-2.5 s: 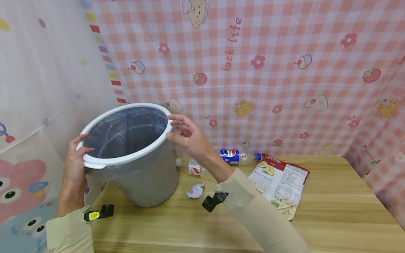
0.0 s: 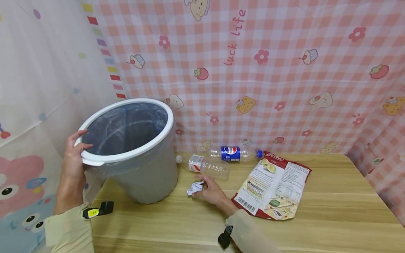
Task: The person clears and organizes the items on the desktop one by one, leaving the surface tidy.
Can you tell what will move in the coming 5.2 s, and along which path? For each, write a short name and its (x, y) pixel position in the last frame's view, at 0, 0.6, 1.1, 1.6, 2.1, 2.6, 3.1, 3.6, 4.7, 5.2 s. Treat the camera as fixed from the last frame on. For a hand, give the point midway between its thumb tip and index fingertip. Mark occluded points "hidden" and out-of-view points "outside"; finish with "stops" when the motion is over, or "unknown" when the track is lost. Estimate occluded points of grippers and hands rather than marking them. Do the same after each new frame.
crumpled white paper: (196, 188) (195, 189) (195, 189) (194, 189) (195, 189) (195, 188) (195, 185) (197, 178) (202, 159) (204, 146)
right hand: (193, 183) (193, 186) (193, 187) (193, 187) (194, 185) (193, 184) (194, 181) (196, 175) (202, 154) (205, 144)

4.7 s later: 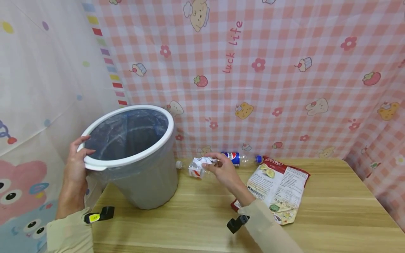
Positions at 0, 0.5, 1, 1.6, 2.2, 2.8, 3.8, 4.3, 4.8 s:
crumpled white paper: (202, 163) (204, 151) (205, 143) (203, 134) (197, 128) (180, 125) (148, 124) (145, 127) (149, 144)
right hand: (202, 159) (205, 148) (204, 141) (204, 132) (197, 126) (181, 122) (151, 122) (148, 125) (148, 124)

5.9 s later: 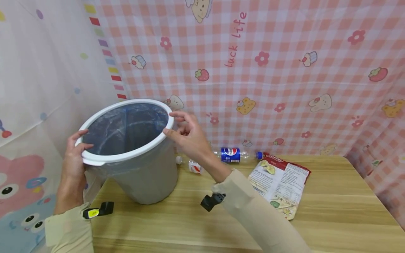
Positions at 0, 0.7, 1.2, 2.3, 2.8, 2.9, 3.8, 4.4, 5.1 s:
red and white snack bag: (275, 186) (275, 186) (275, 186) (275, 186) (275, 186) (275, 186) (269, 187) (266, 184) (266, 184)
right hand: (168, 122) (186, 130) (210, 137) (260, 159) (282, 176) (285, 179) (283, 186) (273, 182) (273, 183)

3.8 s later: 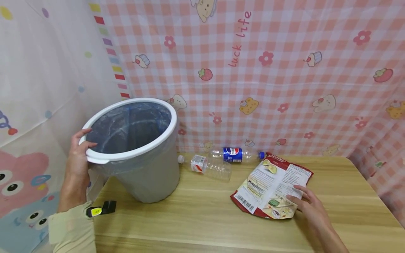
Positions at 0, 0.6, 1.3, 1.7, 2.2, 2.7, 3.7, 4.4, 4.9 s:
red and white snack bag: (273, 187) (269, 184) (269, 184) (276, 186) (279, 186) (277, 186) (271, 180) (261, 170) (253, 161)
right hand: (285, 186) (275, 182) (275, 183) (284, 182) (285, 170) (281, 166) (273, 157) (260, 146) (254, 138)

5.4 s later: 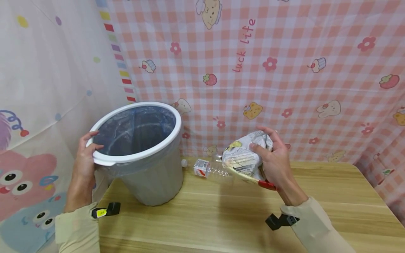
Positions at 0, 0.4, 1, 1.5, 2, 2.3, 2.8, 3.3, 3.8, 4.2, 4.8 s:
red and white snack bag: (248, 158) (237, 150) (224, 134) (209, 123) (186, 120) (170, 121) (151, 125) (143, 128) (141, 132) (142, 134) (142, 137)
right hand: (251, 134) (242, 125) (231, 108) (219, 94) (194, 90) (177, 91) (158, 96) (150, 100) (143, 105) (140, 107) (136, 112)

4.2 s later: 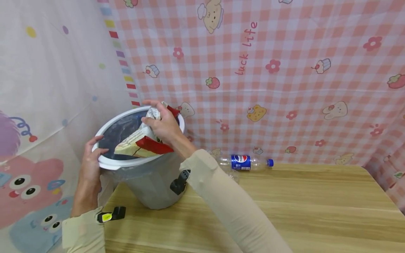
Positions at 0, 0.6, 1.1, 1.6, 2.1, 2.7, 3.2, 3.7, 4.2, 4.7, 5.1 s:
red and white snack bag: (146, 138) (146, 140) (145, 142) (145, 142) (144, 145) (142, 154) stops
right hand: (144, 111) (140, 116) (139, 120) (140, 119) (142, 117) (148, 111) (156, 112) (181, 113) (205, 124) (223, 135) (230, 143)

